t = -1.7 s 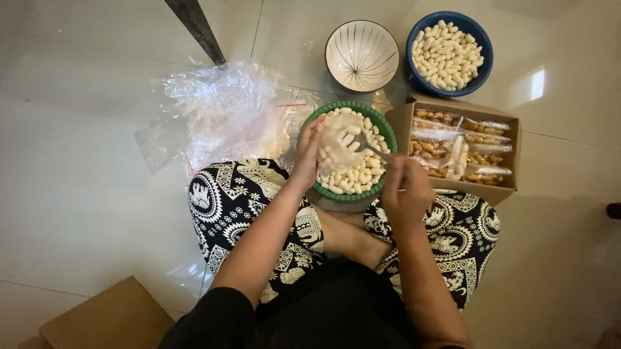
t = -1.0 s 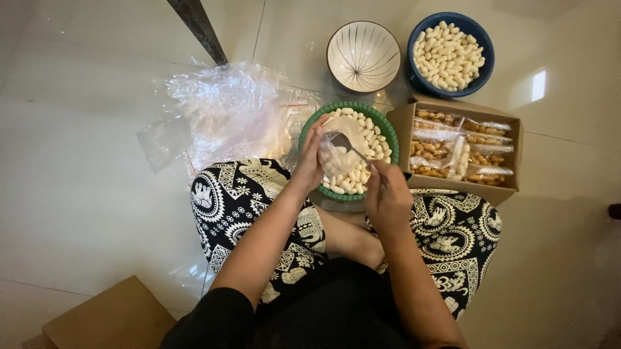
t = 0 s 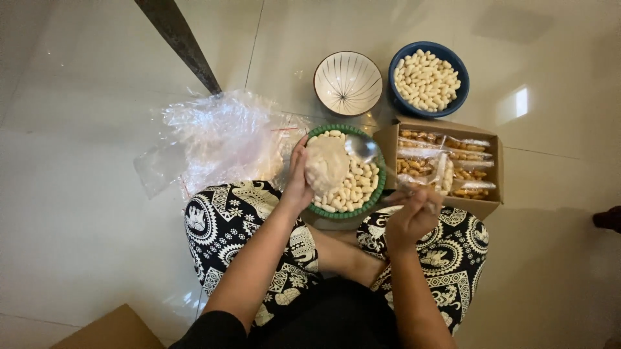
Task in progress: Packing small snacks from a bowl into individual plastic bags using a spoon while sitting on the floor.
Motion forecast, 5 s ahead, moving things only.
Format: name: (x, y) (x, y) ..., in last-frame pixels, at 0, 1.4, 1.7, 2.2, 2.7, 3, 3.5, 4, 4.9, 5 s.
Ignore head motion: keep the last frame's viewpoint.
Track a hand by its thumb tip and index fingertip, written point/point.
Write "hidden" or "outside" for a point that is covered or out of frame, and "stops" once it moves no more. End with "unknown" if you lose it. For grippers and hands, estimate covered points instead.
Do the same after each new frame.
metal spoon: (386, 169) hidden hidden (353, 161) (353, 161) (353, 161) (353, 161) (364, 176) (369, 166) (367, 171)
clear plastic bag of white snacks: (326, 164) (349, 173) (343, 174) (340, 177) (340, 181) (341, 180) (342, 180) (334, 158) stops
left hand: (302, 147)/(307, 135) (346, 180)/(345, 164) (339, 165)/(335, 168) (341, 183)/(337, 175) (352, 194)/(329, 179) (341, 184)/(333, 189) (344, 182)/(329, 179) (336, 172)/(326, 158) (334, 177)/(319, 145) (336, 173)/(318, 139)
right hand: (423, 190)/(409, 185) (355, 180)/(355, 175) (347, 173)/(348, 172) (347, 178)/(352, 165) (362, 180)/(355, 176) (363, 182)/(359, 175) (356, 184)/(359, 179) (374, 188)/(385, 185) (380, 168)/(371, 170) (378, 170)/(369, 172)

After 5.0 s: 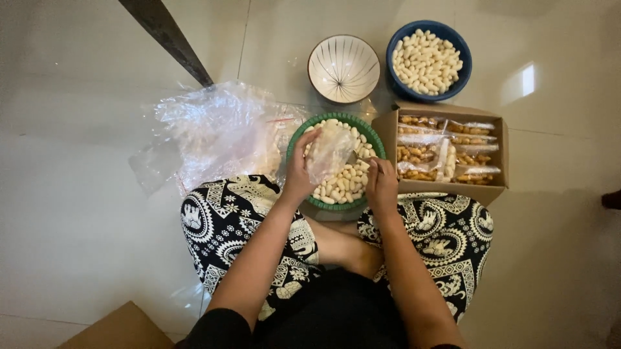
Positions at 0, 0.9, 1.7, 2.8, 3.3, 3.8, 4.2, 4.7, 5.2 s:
metal spoon: (365, 162) (405, 157) (346, 163) (372, 167) (367, 171) (357, 160) (348, 151) hidden hidden
clear plastic bag of white snacks: (328, 154) (323, 141) (336, 156) (332, 152) (336, 161) (345, 157) (349, 162) (338, 163) (341, 159)
left hand: (333, 165)/(314, 131) (320, 156)/(314, 124) (341, 170)/(331, 138) (330, 152)/(327, 140) (324, 155)/(324, 166) (333, 159)/(335, 150) (336, 160)/(336, 148) (357, 188)/(338, 137) (348, 175)/(335, 141)
right hand: (376, 160)/(367, 163) (444, 155)/(419, 158) (346, 167)/(345, 163) (393, 174)/(386, 171) (386, 171)/(384, 168) (368, 158)/(360, 164) (362, 156)/(368, 155) (347, 156)/(341, 147) (347, 162)/(348, 158)

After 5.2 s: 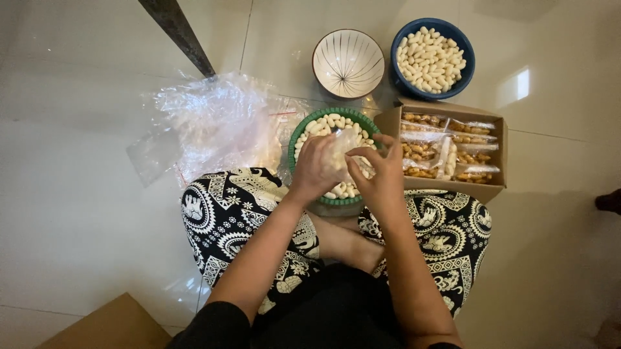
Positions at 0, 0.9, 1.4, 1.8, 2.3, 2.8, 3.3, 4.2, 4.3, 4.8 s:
metal spoon: hidden hidden hidden (363, 165) (357, 161) (364, 151) (377, 152) (386, 154) (395, 156) (372, 158)
clear plastic bag of white snacks: (343, 157) (348, 151) (333, 152) (331, 146) (317, 139) (323, 142) (324, 142) (327, 144) (328, 145) (337, 149)
left hand: (350, 174)/(338, 139) (352, 175)/(341, 141) (348, 169)/(311, 122) (341, 164)/(310, 120) (325, 156)/(302, 119) (327, 160)/(309, 125) (326, 162)/(310, 127) (329, 161)/(315, 126) (331, 164)/(316, 128) (333, 167)/(323, 133)
right hand: (350, 161)/(351, 156) (366, 159)/(363, 126) (348, 160)/(346, 135) (382, 166)/(388, 160) (373, 175)/(381, 175) (377, 149)/(379, 145) (385, 156)/(379, 149) (411, 157)/(396, 163) (426, 158)/(409, 158) (395, 159)/(384, 166)

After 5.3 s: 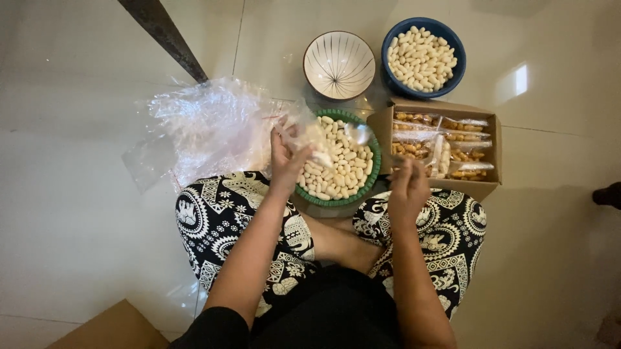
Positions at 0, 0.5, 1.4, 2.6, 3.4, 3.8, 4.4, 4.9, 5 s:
metal spoon: (384, 151) (351, 171) (346, 165) stops
clear plastic bag of white snacks: (307, 139) (308, 160) (343, 175) (340, 168) (337, 174) (333, 170) (325, 176) (333, 182) (338, 172)
left hand: (315, 146)/(286, 119) (289, 159)/(311, 151) (339, 191)/(342, 167) (329, 174)/(332, 159) (332, 170)/(330, 170) (320, 158)/(323, 159) (294, 148)/(301, 149) (297, 138)/(301, 136) (309, 152)/(309, 137)
right hand: (408, 162)/(396, 159) (369, 176)/(380, 174) (348, 170)/(357, 168) (350, 158)/(371, 141) (352, 164)/(351, 160) (328, 172)/(339, 182) (332, 182)/(332, 180) (343, 185)/(340, 188) (349, 176)/(346, 173)

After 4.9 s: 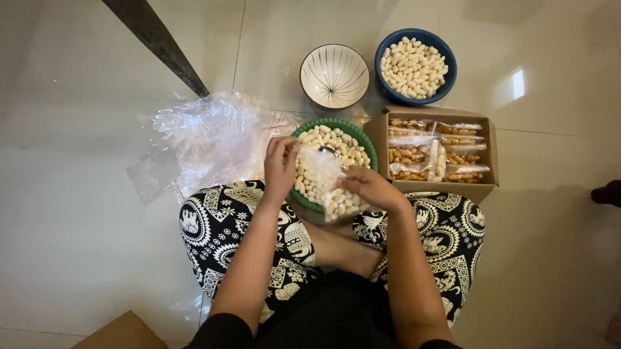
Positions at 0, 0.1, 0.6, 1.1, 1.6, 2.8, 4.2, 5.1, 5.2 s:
clear plastic bag of white snacks: (332, 186) (336, 176) (329, 180) (323, 177) (332, 194) (339, 192) (346, 189) (341, 191) (341, 192)
left hand: (296, 144)/(300, 142) (308, 158)/(307, 143) (320, 162)/(326, 154) (294, 156)/(298, 148) (314, 186)/(321, 175) (319, 165)/(313, 148) (329, 170)/(323, 157) (322, 163)/(309, 141) (320, 162)/(316, 154)
right hand: (341, 189)/(339, 192) (347, 180)/(345, 177) (347, 173)/(334, 158) (355, 184)/(343, 175) (359, 191)/(347, 185) (345, 193)/(338, 193) (355, 195)/(350, 195) (355, 199)/(351, 203) (353, 202)/(351, 200)

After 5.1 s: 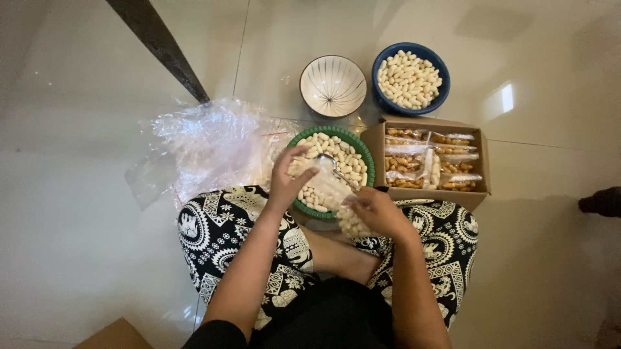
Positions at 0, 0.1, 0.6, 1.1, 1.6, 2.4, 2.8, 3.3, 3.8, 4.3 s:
clear plastic bag of white snacks: (340, 199) (340, 199) (346, 192) (344, 193) (351, 177) (352, 193) (356, 180) (348, 165) (342, 173) (333, 172)
left hand: (321, 170)/(308, 149) (319, 170)/(315, 162) (306, 164)/(299, 141) (287, 152)/(289, 138) (334, 194)/(338, 184) (335, 197)/(339, 200) (329, 188)/(333, 186) (317, 170)/(321, 164) (328, 181)/(333, 177) (334, 193)/(339, 188)
right hand: (354, 206)/(350, 211) (352, 209)/(350, 208) (366, 204)/(358, 199) (361, 204)/(354, 198) (358, 174)/(360, 173) (376, 167)/(397, 154) (374, 172)/(390, 153) (424, 170)/(410, 176) (353, 186)/(351, 185) (346, 189)/(351, 183)

